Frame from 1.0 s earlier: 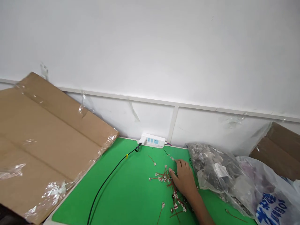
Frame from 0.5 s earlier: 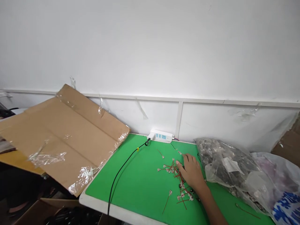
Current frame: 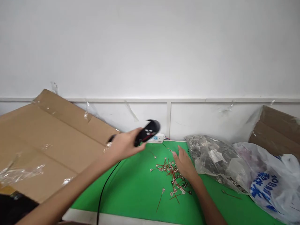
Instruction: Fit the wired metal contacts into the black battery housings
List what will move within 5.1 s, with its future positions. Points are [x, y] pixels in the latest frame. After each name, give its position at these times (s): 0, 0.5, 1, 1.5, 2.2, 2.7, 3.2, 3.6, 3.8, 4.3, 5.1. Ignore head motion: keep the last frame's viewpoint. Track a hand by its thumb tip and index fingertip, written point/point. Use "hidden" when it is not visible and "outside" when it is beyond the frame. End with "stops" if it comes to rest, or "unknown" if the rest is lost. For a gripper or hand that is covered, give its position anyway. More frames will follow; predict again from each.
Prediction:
black plastic battery housing: [150, 130] [188, 141] [195, 141] [175, 143] [170, 150] [176, 144] [174, 146] [169, 150] [170, 150] [152, 142] [151, 152]
black plastic battery housing: [139, 139] [172, 139] [176, 147] [163, 156] stops
black plastic battery housing: [114, 139] [161, 139] [162, 141] hidden hidden hidden hidden hidden hidden [176, 148] [176, 148]
left hand: [152, 143]/[151, 130] [182, 149]/[183, 138] [184, 152]/[185, 139] [175, 143]/[179, 142] [164, 146]/[169, 151] [165, 148]/[174, 149] [163, 145]/[168, 145] [167, 148]/[168, 149] [167, 147]/[168, 148] [152, 137]/[154, 139] [149, 148]/[156, 148]
right hand: [175, 153]/[178, 146] [190, 139]/[189, 139] [199, 141]/[196, 141] [178, 148]/[180, 138] [174, 150]/[176, 146] [179, 149]/[178, 148] [179, 149]/[180, 145] [173, 151]/[176, 146] [177, 148]/[177, 147] [164, 170]/[165, 164] [169, 157]/[168, 156]

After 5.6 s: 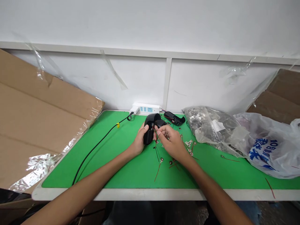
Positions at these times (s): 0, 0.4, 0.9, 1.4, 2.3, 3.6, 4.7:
black plastic battery housing: [150, 128] [151, 129] [152, 130] [153, 131] stops
left hand: [148, 125]/[155, 128] [149, 126]/[156, 127] [152, 127]/[157, 129] [153, 127]/[159, 127] [152, 127]/[160, 125] stops

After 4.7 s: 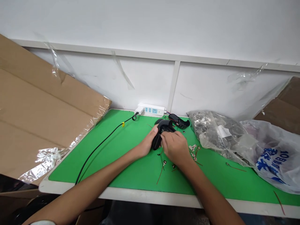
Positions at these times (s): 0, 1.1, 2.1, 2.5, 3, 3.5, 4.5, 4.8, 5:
black plastic battery housing: [159, 134] [162, 136] [163, 137] [160, 135] [166, 136] [165, 136] [161, 141] [161, 144] [161, 144]
metal contact with thin wire: hidden [162, 137] [162, 138] [159, 137] [165, 136] [165, 135] [162, 143] stops
left hand: [158, 128]/[165, 125] [162, 146]/[166, 128] [166, 147]/[166, 131] [167, 145]/[163, 128] [167, 144]/[166, 128] [167, 144]/[166, 129] [163, 142]/[165, 128] [165, 143]/[167, 130] [165, 143]/[168, 133]
right hand: [163, 137]/[161, 137] [162, 136]/[164, 138] [164, 134]/[165, 139] [167, 133]/[165, 133] [167, 133]/[167, 134] [167, 133]/[167, 136] [166, 143]/[163, 127] [165, 146]/[163, 131] [164, 146]/[163, 133]

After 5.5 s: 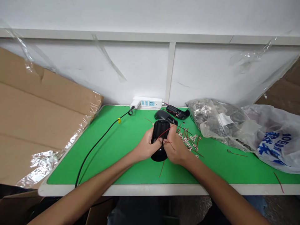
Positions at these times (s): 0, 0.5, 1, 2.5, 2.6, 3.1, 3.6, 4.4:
black plastic battery housing: [160, 141] [161, 129] [163, 126] [163, 133] [164, 133] [161, 133] [163, 129] [157, 126]
metal contact with thin wire: [162, 142] [162, 135] [162, 128] hidden hidden hidden hidden hidden
left hand: [165, 138]/[168, 131] [163, 131]/[163, 116] [164, 138]/[164, 115] [165, 141]/[162, 125] [167, 141]/[164, 125] [165, 141]/[162, 129] [168, 137]/[163, 127] [165, 133]/[158, 125]
right hand: [163, 141]/[163, 129] [165, 131]/[167, 119] [164, 127]/[164, 126] [165, 127]/[161, 124] [166, 126]/[162, 124] [172, 118]/[163, 124] [172, 117]/[162, 122] [169, 120]/[158, 130]

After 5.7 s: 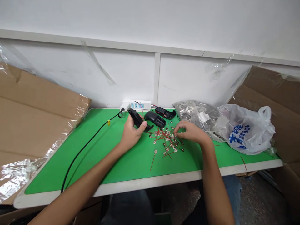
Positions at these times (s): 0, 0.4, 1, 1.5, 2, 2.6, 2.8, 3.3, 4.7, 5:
black plastic battery housing: [139, 121] [139, 122] [144, 124] [144, 133] [148, 138] [149, 139] [149, 140] [148, 140] [147, 142] [147, 144]
metal contact with thin wire: hidden [176, 143] [177, 128] [165, 114] [148, 120] [148, 124] [148, 124] [149, 124] [151, 125] [152, 126]
left hand: [146, 122]/[141, 119] [146, 124]/[140, 118] [151, 129]/[143, 116] [150, 122]/[147, 120] [146, 121]/[148, 126] [147, 122]/[150, 127] [148, 122]/[150, 127] [149, 122]/[150, 126] [149, 124]/[150, 124] [150, 125]/[151, 127]
right hand: [176, 135]/[175, 136] [177, 143]/[178, 144] [179, 130]/[178, 129] [165, 114]/[167, 113] [150, 120]/[149, 118] [151, 125]/[149, 125] [151, 125]/[150, 126] [153, 125]/[152, 126] [155, 126]/[155, 131] [154, 128]/[158, 132]

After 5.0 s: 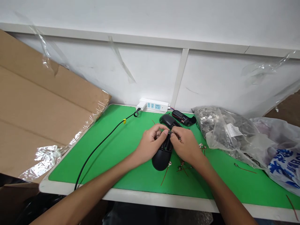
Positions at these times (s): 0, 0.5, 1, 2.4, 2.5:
black plastic battery housing: [163, 153] [164, 149] [173, 130] [175, 116] [175, 116]
metal contact with thin wire: [170, 133] [168, 129] [156, 130] hidden hidden
left hand: [169, 132]/[168, 132] [168, 128]/[167, 128] [159, 123]/[159, 126] [170, 132]/[171, 126] [169, 132]/[171, 126]
right hand: [172, 134]/[177, 141] [170, 131]/[172, 138] [178, 138]/[176, 123] [173, 134]/[171, 131] [173, 134]/[170, 131]

